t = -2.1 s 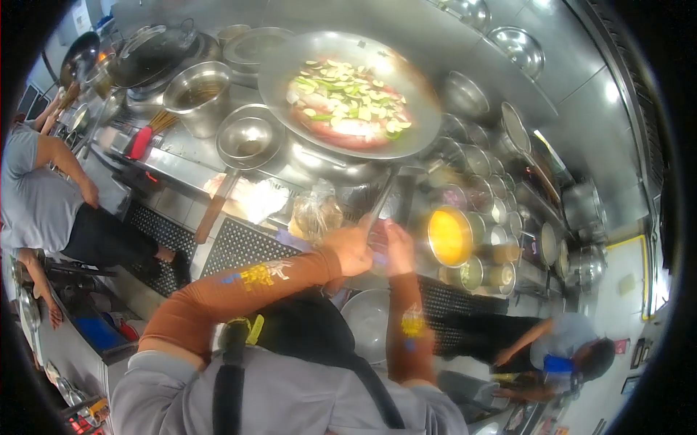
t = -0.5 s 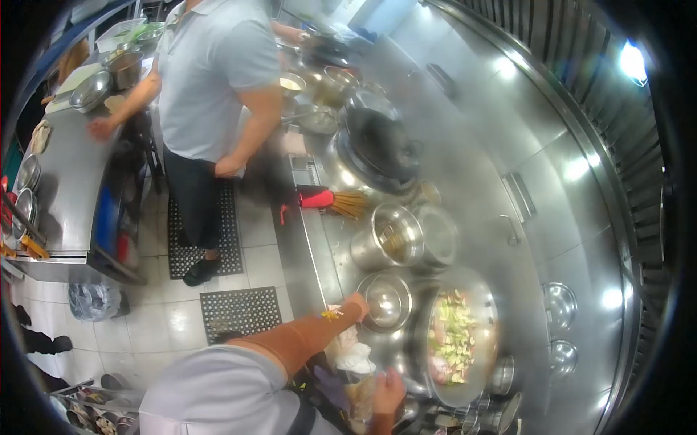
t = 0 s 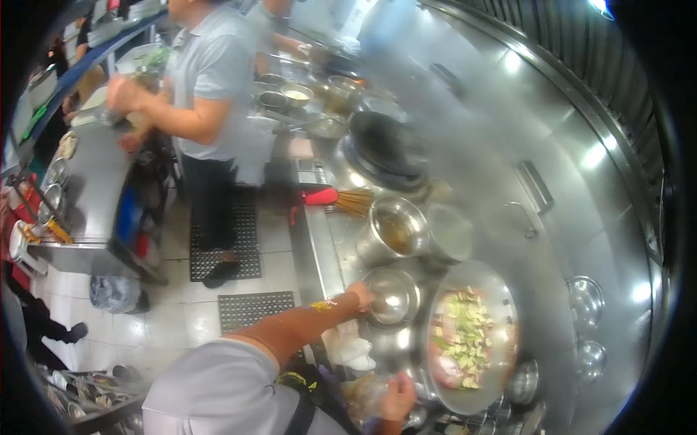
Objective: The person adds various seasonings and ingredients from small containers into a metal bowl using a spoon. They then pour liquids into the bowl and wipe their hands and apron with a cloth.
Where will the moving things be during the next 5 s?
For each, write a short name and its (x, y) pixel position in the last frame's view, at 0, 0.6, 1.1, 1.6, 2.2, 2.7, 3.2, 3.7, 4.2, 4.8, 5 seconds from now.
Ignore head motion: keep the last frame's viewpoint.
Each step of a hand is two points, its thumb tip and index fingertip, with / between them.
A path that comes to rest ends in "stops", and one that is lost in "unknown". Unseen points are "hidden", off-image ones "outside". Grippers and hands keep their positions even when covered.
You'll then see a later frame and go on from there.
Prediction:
small steel mixing bowl: (391, 296) (255, 302) (188, 263) (255, 296) (344, 381) outside outside outside outside outside outside
left hand: (373, 297)/(367, 302) (238, 296)/(233, 298) (184, 270)/(182, 272) (221, 274)/(217, 274) (300, 342)/(298, 343) (427, 404)/(429, 404) outside outside outside outside outside
right hand: (393, 379)/(401, 373) (345, 324)/(349, 312) (266, 269)/(272, 257) (324, 336)/(334, 332) (386, 421)/(384, 421) outside outside outside outside outside outside

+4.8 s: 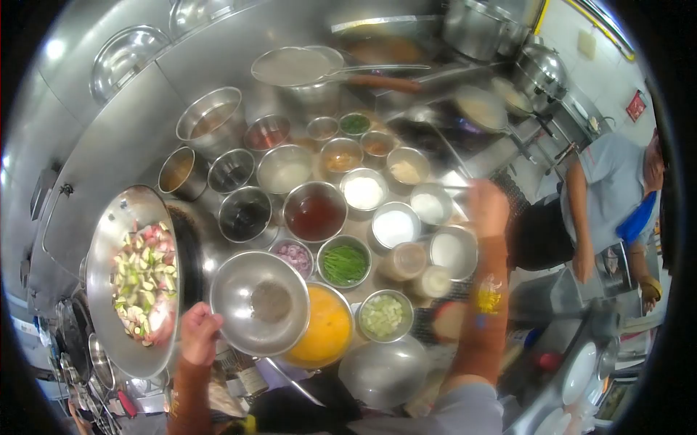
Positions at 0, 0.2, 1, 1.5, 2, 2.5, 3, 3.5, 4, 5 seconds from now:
small steel mixing bowl: (259, 303) (280, 289) (298, 257) (300, 256) (320, 255) (321, 256) (319, 254) (326, 253) stops
long seasoning spoon with brown handle: (455, 188) (444, 205) (416, 222) (417, 226) (414, 223) (428, 225) (412, 228) (424, 220) (421, 224) (417, 221)
left hand: (217, 316)/(215, 318) (236, 301)/(234, 304) (259, 273)/(258, 278) (265, 269)/(261, 273) (288, 266)/(282, 272) (288, 268)/(285, 273) (289, 267)/(285, 272) (294, 265)/(291, 269) stops
right hand: (465, 183)/(470, 189) (454, 206)/(459, 210) (433, 217)/(438, 221) (444, 216)/(442, 229) (431, 214)/(436, 221) (459, 215)/(455, 228) (429, 217)/(430, 228) (449, 213)/(449, 223) (447, 218)/(445, 230) (453, 215)/(451, 227)

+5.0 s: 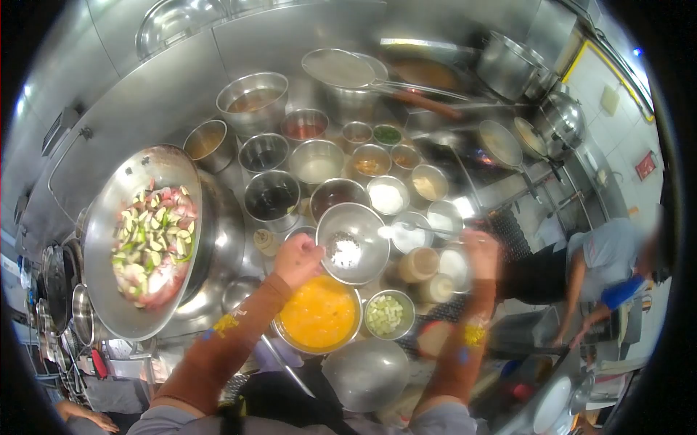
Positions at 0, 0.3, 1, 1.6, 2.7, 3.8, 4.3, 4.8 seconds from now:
small steel mixing bowl: (353, 244) (349, 243) (351, 243) (355, 242) (338, 230) (343, 232) (354, 236) (348, 236)
long seasoning spoon with brown handle: (436, 231) (428, 238) (427, 237) (433, 236) (420, 240) (430, 239) (441, 236) (445, 242)
left hand: (322, 249)/(317, 253) (320, 249)/(314, 252) (321, 248)/(315, 253) (325, 247)/(319, 251) (311, 234)/(304, 240) (314, 238)/(308, 243) (328, 240)/(321, 243) (322, 240)/(316, 246)
right hand: (468, 230)/(464, 240) (447, 232)/(445, 243) (442, 233)/(442, 242) (452, 232)/(450, 243) (441, 235)/(439, 244) (456, 236)/(452, 246) (457, 235)/(454, 241) (468, 243)/(462, 252)

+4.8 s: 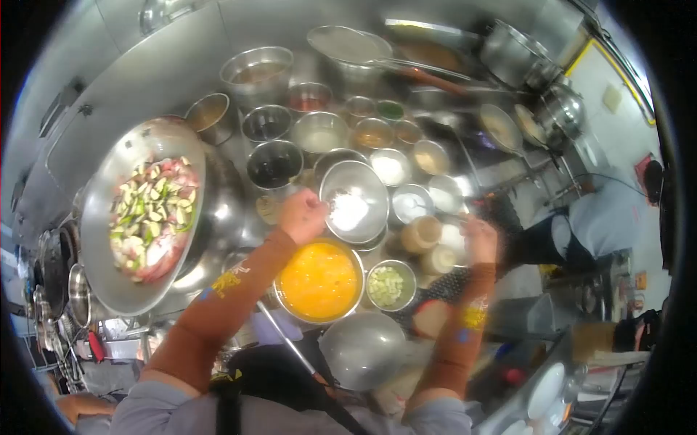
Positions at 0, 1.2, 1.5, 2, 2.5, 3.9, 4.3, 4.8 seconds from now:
small steel mixing bowl: (353, 202) (350, 185) (348, 186) (362, 192) (360, 182) (408, 176) stops
long seasoning spoon with brown handle: (446, 213) (449, 203) (426, 212) (439, 205) (449, 209) (459, 211) (464, 213) (469, 205)
left hand: (326, 205)/(320, 211) (319, 193)/(315, 196) (315, 195)/(311, 200) (333, 197)/(327, 200) (332, 188)/(326, 190) (386, 177)/(379, 178) stops
right hand: (470, 215)/(464, 224) (472, 206)/(469, 216) (441, 211)/(442, 218) (460, 205)/(457, 218) (473, 208)/(468, 217) (473, 217)/(467, 222) (475, 216)/(469, 225) (487, 218)/(480, 224)

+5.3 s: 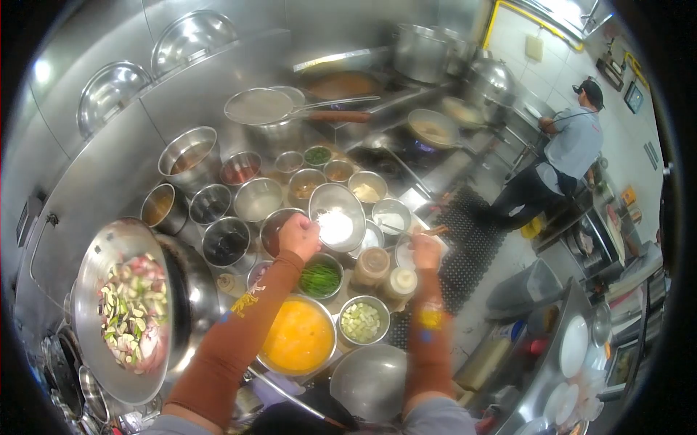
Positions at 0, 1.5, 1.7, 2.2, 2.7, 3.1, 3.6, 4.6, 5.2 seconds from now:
small steel mixing bowl: (337, 217) (338, 215) (338, 215) (335, 213) (321, 202) (313, 201) (296, 204) hidden hidden
long seasoning spoon with brown handle: (405, 231) (409, 227) (403, 218) (406, 221) (385, 193) (388, 193) (385, 198) hidden hidden
left hand: (317, 225)/(312, 228) (318, 221)/(313, 226) (318, 220)/(313, 225) (315, 220)/(311, 223) (300, 212)/(296, 215) (293, 210)/(289, 213) (273, 218)/(270, 222) unknown
right hand: (415, 232)/(412, 239) (425, 227)/(421, 235) (430, 225)/(427, 232) (427, 225)/(422, 234) (395, 185)/(398, 191) (396, 187)/(398, 193) (395, 194)/(401, 197) outside unknown

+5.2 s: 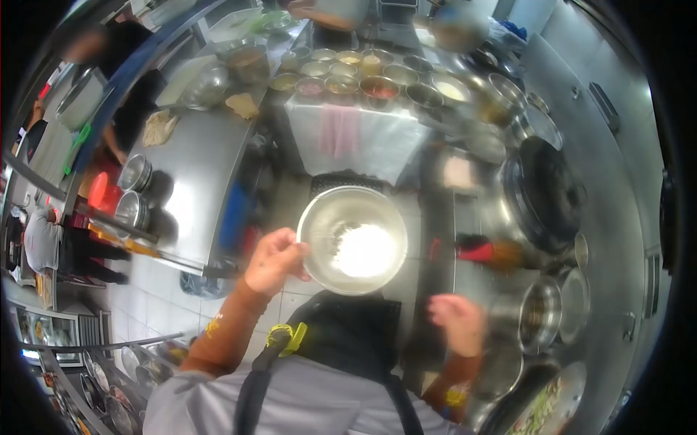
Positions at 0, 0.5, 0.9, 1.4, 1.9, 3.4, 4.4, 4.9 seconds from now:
small steel mixing bowl: (352, 240) (298, 107) (274, 79) (290, 62) (310, 54) (325, 50) (325, 50) (320, 52)
small metal spoon: hidden hidden hidden (350, 51) (349, 38) (355, 41) (351, 37) (350, 49)
left hand: (304, 244)/(301, 247) (272, 123)/(269, 127) (256, 93)/(254, 96) (275, 71)/(273, 74) (294, 59)/(293, 60) (312, 55)/(310, 57) stops
right hand: (439, 302)/(436, 301) (386, 60)/(387, 62) (357, 53)/(361, 50) (354, 44)/(357, 44) (352, 34)/(357, 38) (361, 35)/(367, 40) (361, 31)/(365, 37) (353, 44)/(358, 50)

